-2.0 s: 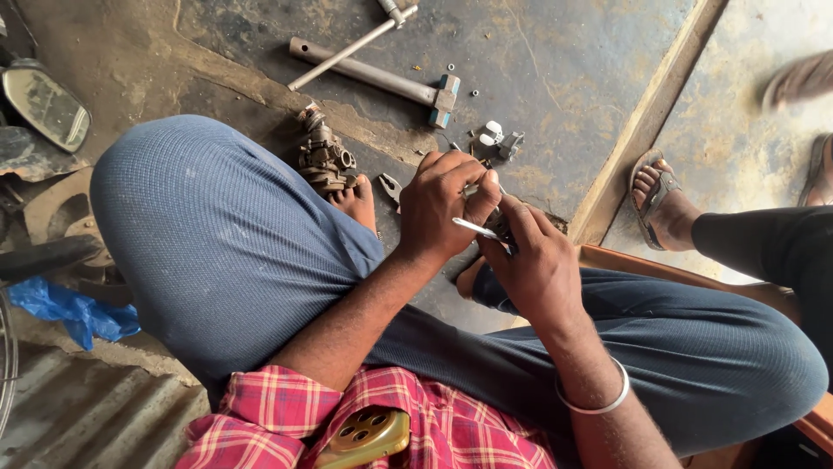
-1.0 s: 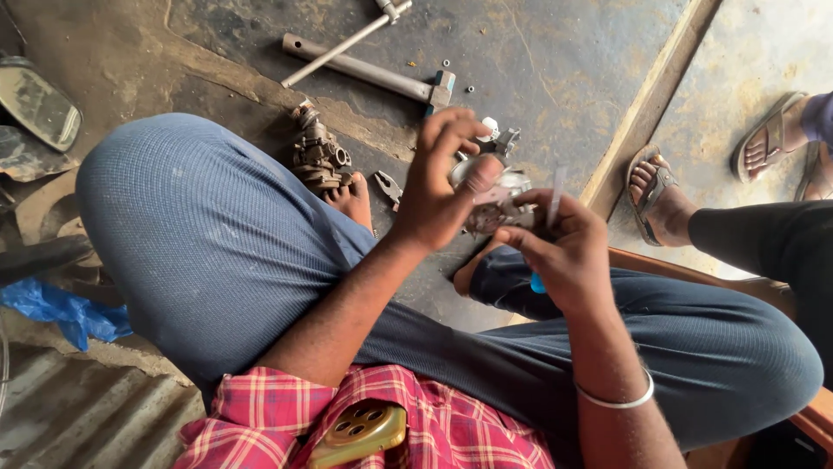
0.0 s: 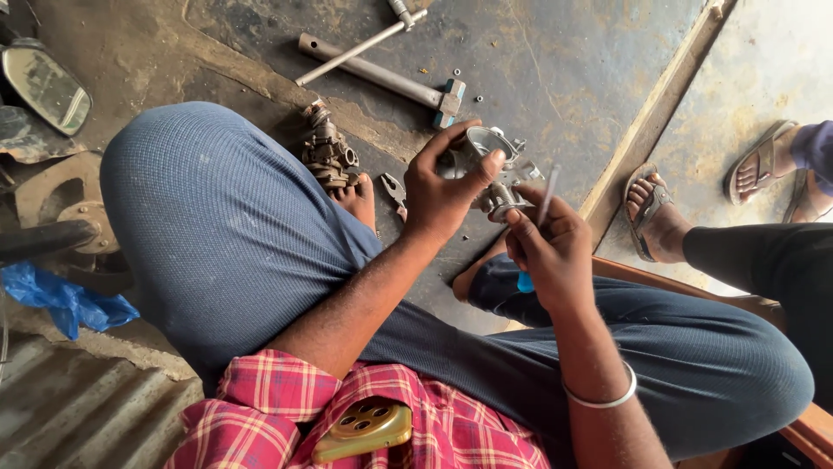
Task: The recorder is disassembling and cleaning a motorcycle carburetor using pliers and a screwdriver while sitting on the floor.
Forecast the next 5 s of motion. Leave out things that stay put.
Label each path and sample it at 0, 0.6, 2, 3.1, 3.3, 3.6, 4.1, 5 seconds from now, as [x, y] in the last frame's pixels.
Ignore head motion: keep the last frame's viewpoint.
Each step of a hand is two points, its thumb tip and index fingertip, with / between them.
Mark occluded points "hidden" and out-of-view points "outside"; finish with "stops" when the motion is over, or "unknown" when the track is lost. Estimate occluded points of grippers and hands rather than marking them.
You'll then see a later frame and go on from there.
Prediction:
silver metal carburetor: [492, 172] [482, 164] [494, 194] [533, 254] [533, 256] [543, 261] [546, 269] [549, 275]
blue-handled screwdriver: [539, 227] [519, 215] [539, 242] [612, 306] [603, 321] [614, 330] [623, 339] [622, 342]
left hand: [495, 156]/[479, 128] [513, 177]/[484, 121] [513, 236]/[520, 150] [513, 306]/[521, 233] [513, 307]/[523, 237] [523, 319]/[528, 242] [532, 328]/[535, 246] [535, 324]/[545, 247]
right hand: [511, 213]/[512, 189] [491, 201]/[497, 198] [528, 250]/[527, 219] [551, 303]/[582, 235] [549, 304]/[585, 247] [557, 307]/[596, 249] [561, 312]/[597, 251] [561, 326]/[596, 258]

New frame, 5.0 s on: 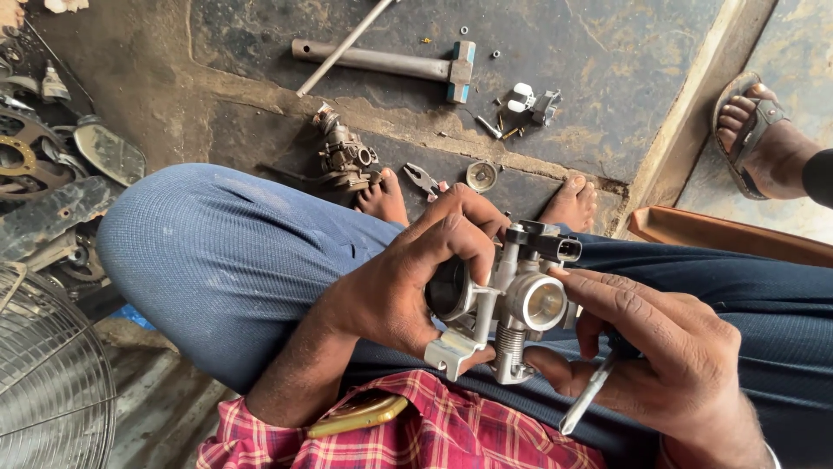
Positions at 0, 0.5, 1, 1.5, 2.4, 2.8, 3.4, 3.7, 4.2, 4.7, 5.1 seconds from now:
silver metal carburetor: [505, 300] [502, 300] [503, 294] [502, 286] [501, 280] [504, 279] [502, 276] [501, 276] [495, 262] stops
blue-handled screwdriver: [600, 377] [595, 380] [599, 363] [586, 342] [573, 333] [576, 323] [557, 315] [567, 318] [632, 329] [613, 327] [597, 353]
left hand: [491, 357]/[480, 277] [490, 362]/[477, 275] [491, 357]/[476, 268] [488, 344]/[472, 264] [485, 331]/[470, 256] [492, 332]/[478, 254] [489, 328]/[476, 250] [490, 328]/[477, 250] [491, 319]/[464, 249] [492, 314]/[471, 247] [488, 317]/[470, 237]
right hand: [533, 352]/[567, 273] [530, 353]/[564, 274] [533, 351]/[560, 274] [534, 350]/[552, 269] [531, 341]/[551, 266] [534, 345]/[550, 261] [527, 333]/[547, 259] [545, 328]/[555, 251] [558, 314]/[585, 287] [556, 318]/[557, 294] [556, 342]/[532, 309]

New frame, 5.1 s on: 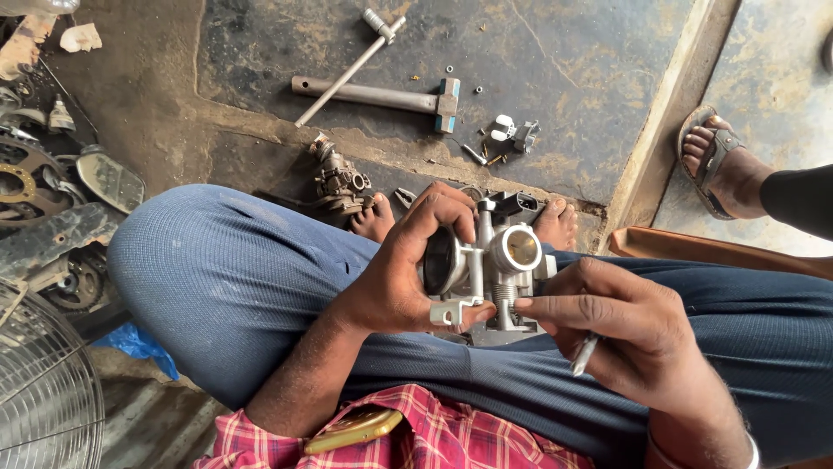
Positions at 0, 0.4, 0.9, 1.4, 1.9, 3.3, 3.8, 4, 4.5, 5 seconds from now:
silver metal carburetor: [492, 263] [485, 256] [488, 251] [491, 252] [496, 248] [500, 243] [480, 229] [426, 204] [435, 215] [411, 201]
blue-handled screwdriver: [590, 345] [573, 346] [588, 301] [582, 293] [582, 273] [598, 293] [596, 289] [575, 290] [542, 279] [524, 267]
left hand: [487, 315]/[468, 239] [484, 304]/[460, 238] [495, 303]/[464, 238] [496, 302]/[466, 239] [508, 292]/[488, 232] [501, 302]/[487, 234] [493, 289]/[466, 232] [467, 247]/[414, 219] [467, 260]/[423, 249] [452, 234]/[418, 234]
right hand: [551, 339]/[528, 306] [531, 323]/[516, 291] [529, 339]/[531, 296] [518, 324]/[531, 295] [544, 307]/[544, 280] [550, 301]/[554, 289] [582, 316]/[588, 274] [581, 319]/[577, 272] [569, 314]/[547, 263] [531, 287]/[525, 248]

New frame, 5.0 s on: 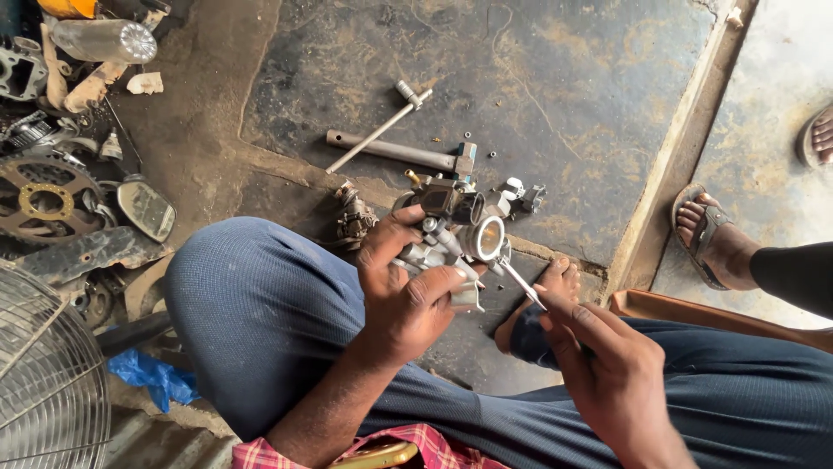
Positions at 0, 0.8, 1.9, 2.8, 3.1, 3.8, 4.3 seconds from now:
silver metal carburetor: [450, 238] [444, 231] [485, 269] [497, 272] stops
blue-handled screwdriver: [543, 307] [545, 340] [585, 320] [556, 354] [557, 359] [553, 361] [555, 368]
left hand: [482, 272]/[458, 267] [458, 276]/[459, 287] [515, 314]/[467, 282] [512, 321]/[474, 278] stops
right hand: [549, 327]/[544, 290] [548, 325]/[523, 321] [512, 329]/[536, 285] [512, 328]/[547, 310] [506, 331]/[543, 314] [510, 332]/[547, 314] [508, 337]/[546, 323]

